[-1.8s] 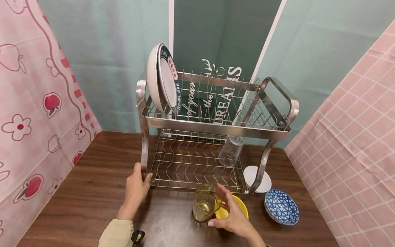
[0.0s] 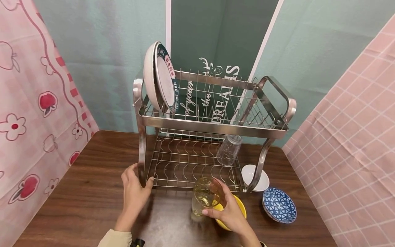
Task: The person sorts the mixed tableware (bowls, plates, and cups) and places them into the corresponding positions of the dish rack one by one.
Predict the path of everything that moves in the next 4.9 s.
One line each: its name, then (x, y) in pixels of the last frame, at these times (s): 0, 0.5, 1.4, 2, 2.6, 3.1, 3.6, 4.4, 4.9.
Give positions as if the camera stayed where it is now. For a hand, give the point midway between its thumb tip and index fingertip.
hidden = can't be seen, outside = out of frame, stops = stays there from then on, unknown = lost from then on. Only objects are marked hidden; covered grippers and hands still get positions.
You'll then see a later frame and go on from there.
amber drinking glass: (204, 197) (204, 195) (201, 193) (199, 194) (197, 196) (194, 194) (194, 194) (194, 204) (194, 208)
left hand: (145, 173) (154, 178) (187, 198) (196, 202) (197, 205) (193, 202) (190, 202) (189, 207) (192, 212)
right hand: (212, 197) (212, 195) (208, 193) (204, 196) (203, 198) (209, 198) (213, 203) (204, 209) (202, 210)

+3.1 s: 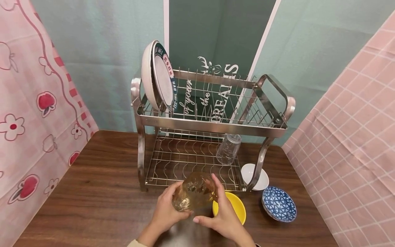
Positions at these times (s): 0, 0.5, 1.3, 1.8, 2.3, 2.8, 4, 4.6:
amber drinking glass: (193, 193) (194, 194) (193, 203) (194, 208) (194, 208) (193, 208) (192, 191) (194, 184)
left hand: (192, 201) (189, 202) (188, 206) (191, 212) (192, 212) (191, 208) (169, 185) (150, 176)
right hand: (208, 197) (212, 202) (203, 208) (201, 209) (203, 208) (201, 207) (200, 195) (199, 189)

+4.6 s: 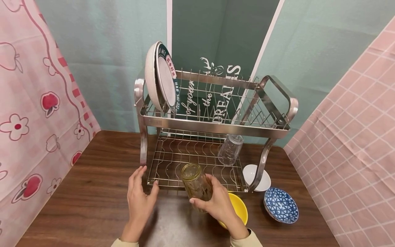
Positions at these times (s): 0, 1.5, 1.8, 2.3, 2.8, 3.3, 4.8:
amber drinking glass: (196, 185) (203, 164) (200, 161) (203, 155) (204, 151) (207, 148) (208, 148)
right hand: (202, 190) (207, 169) (205, 165) (207, 158) (208, 153) (211, 150) (212, 148)

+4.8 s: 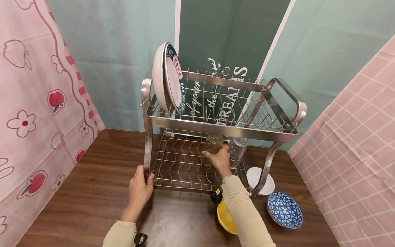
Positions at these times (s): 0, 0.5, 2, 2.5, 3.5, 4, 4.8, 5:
right hand: (217, 150) (217, 150) (219, 162) (217, 175) (225, 195) (228, 206) (225, 220) (224, 222)

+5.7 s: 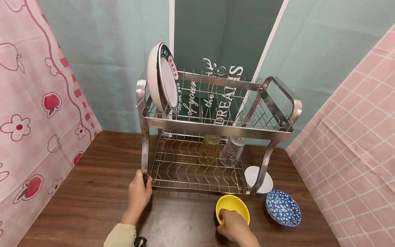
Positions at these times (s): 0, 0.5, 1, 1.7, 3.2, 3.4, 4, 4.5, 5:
yellow bowl: (233, 212) (233, 213) (223, 214) (222, 211) (220, 190) (221, 185) (224, 178) (228, 174) (229, 173)
right hand: (225, 228) (229, 228) (232, 228) (225, 212) (232, 191) (234, 188) (239, 181) (242, 177) (243, 175)

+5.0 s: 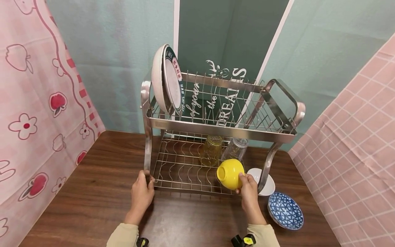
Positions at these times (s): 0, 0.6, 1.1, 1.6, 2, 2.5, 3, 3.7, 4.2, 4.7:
right hand: (245, 177) (248, 176) (246, 177) (244, 177) (244, 178) (243, 180) (245, 185) (247, 196) (257, 199) (268, 203)

